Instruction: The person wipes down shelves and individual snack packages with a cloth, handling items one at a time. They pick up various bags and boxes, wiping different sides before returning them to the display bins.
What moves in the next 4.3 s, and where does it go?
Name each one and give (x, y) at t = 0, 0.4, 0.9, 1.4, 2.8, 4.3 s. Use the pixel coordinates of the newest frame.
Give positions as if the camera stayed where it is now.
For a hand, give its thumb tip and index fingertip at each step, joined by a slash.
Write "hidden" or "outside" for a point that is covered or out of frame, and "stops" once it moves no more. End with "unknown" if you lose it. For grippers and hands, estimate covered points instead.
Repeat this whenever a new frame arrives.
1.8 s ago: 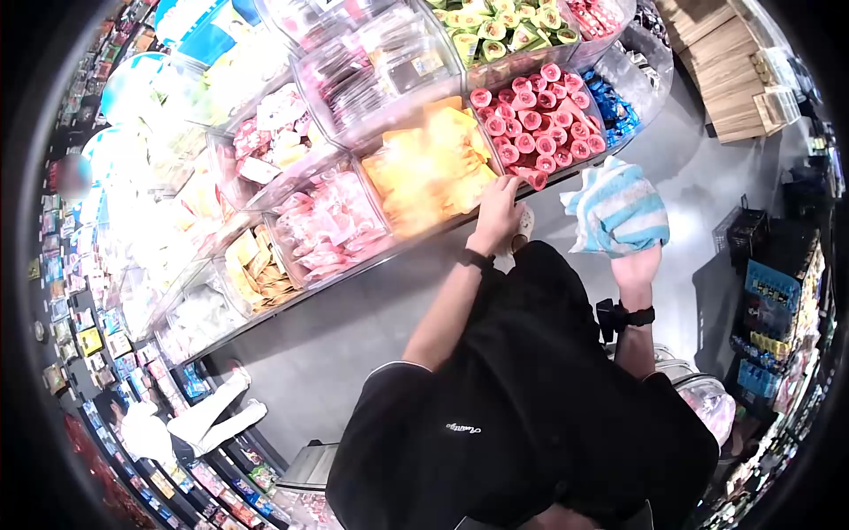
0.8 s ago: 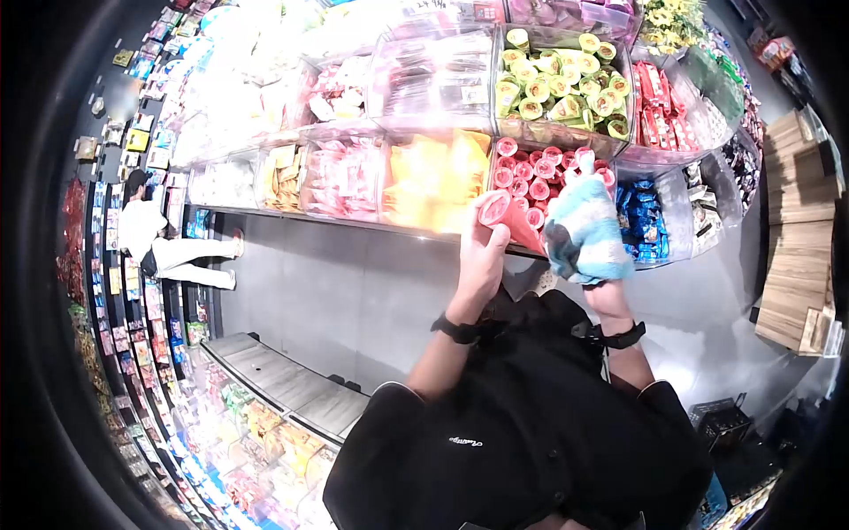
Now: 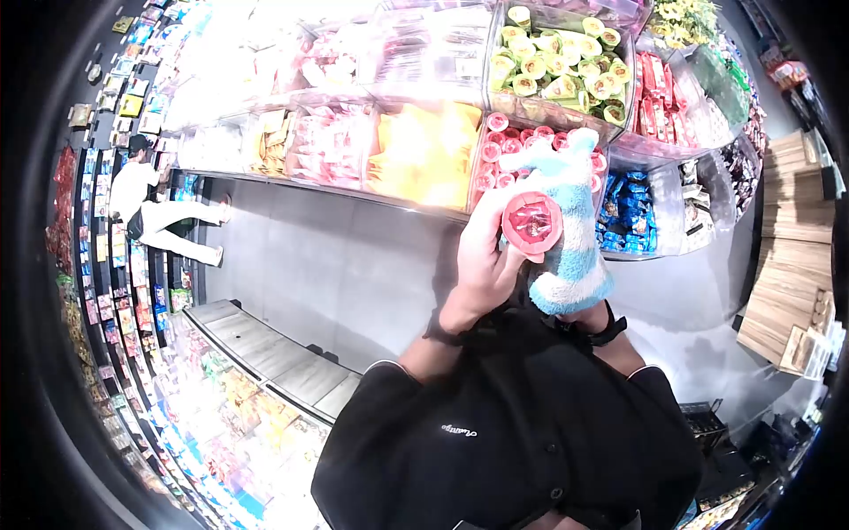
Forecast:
blue and white striped cloth: (568, 232) (591, 215) (590, 231) (546, 221) (643, 225) (548, 152)
red cone-shaped snack: (532, 223) (557, 230) (560, 240) (594, 225) (480, 203) hidden
left hand: (535, 230)/(523, 194) (566, 254)/(555, 206) (570, 264)/(563, 216) (591, 245)/(589, 198) (479, 207)/(474, 193) (418, 84)/(415, 69)
right hand: (533, 284)/(531, 248) (561, 273)/(557, 255) (576, 267)/(574, 242) (586, 243)/(566, 225) (677, 247)/(665, 228) (595, 184)/(582, 153)

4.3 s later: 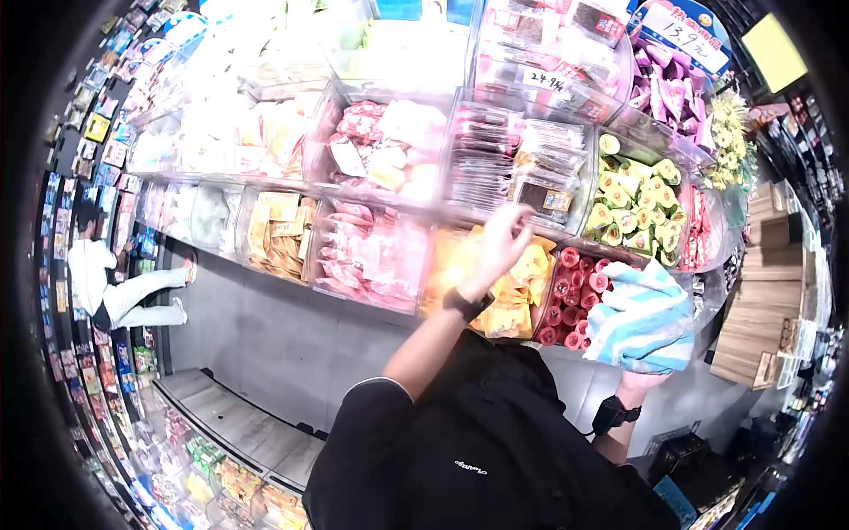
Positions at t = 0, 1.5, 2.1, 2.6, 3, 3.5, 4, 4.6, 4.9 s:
blue and white striped cloth: (642, 319) (526, 283) (604, 293) (604, 332) (594, 338) (537, 344) (470, 299) (452, 320) (432, 291)
flat clear packet of dark snack: (544, 197) (504, 279) (489, 257) (520, 173) (515, 191) stops
small white snack packet: (348, 158) (348, 158) (348, 158) (348, 158) (348, 158) (348, 158) (348, 158) (343, 151) (321, 160)
left hand: (534, 235)/(531, 214) (474, 318)/(491, 307) (469, 255)/(471, 242) (504, 182)/(496, 161) (446, 276)/(440, 247) (363, 345)/(360, 333) (308, 237)/(308, 226) (349, 150)/(342, 145) (326, 172)/(318, 149)
right hand: (680, 355)/(668, 323) (535, 297)/(515, 260) (625, 312)/(613, 286) (627, 354)/(623, 328) (615, 356)/(608, 335) (570, 357)/(554, 337) (506, 329)/(495, 303) (478, 343)/(475, 315) (453, 320)/(453, 291)

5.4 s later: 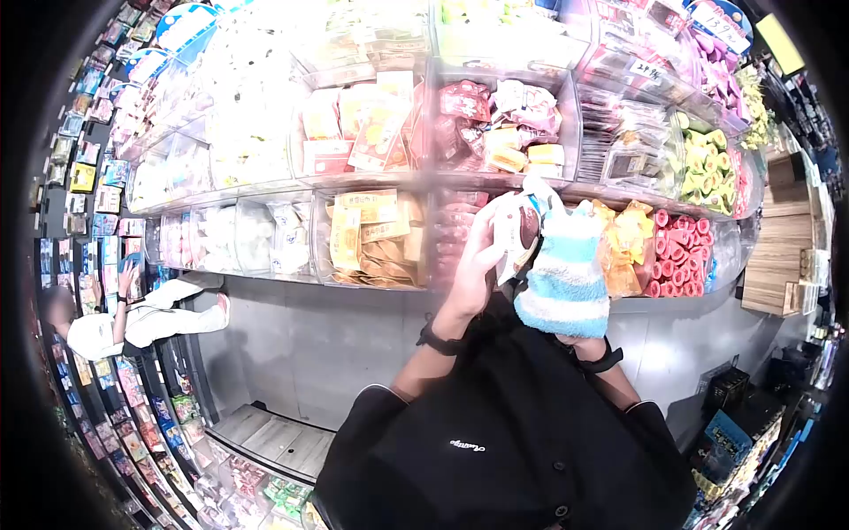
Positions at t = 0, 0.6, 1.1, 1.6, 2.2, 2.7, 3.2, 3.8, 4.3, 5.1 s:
blue and white striped cloth: (565, 269) (578, 265) (596, 243) (629, 267) (628, 277) (603, 273) (616, 256) (609, 251) (639, 262) (594, 141)
small white snack packet: (512, 235) (538, 229) (568, 197) (486, 123) (470, 140) (470, 140) (470, 140) (470, 140) hidden hidden
small orange and white snack packet: (504, 150) (504, 150) (504, 150) (504, 150) (513, 151) (566, 209) (585, 257) (598, 266) (528, 144) hidden
left hand: (509, 243)/(509, 199) (553, 262)/(539, 210) (568, 224)/(563, 182) (501, 131)/(499, 109) (509, 152)/(519, 143) (573, 232)/(560, 193) (591, 273)/(581, 238) (611, 281)/(593, 248) (541, 163)/(527, 143) (468, 287)/(455, 273)
right hand: (550, 317)/(546, 275) (554, 290)/(561, 262) (606, 261)/(592, 242) (645, 287)/(640, 266) (647, 293)/(642, 273) (624, 285)/(604, 267) (602, 292)/(598, 265) (613, 283)/(601, 262) (655, 287)/(642, 268) (571, 165)/(568, 158)

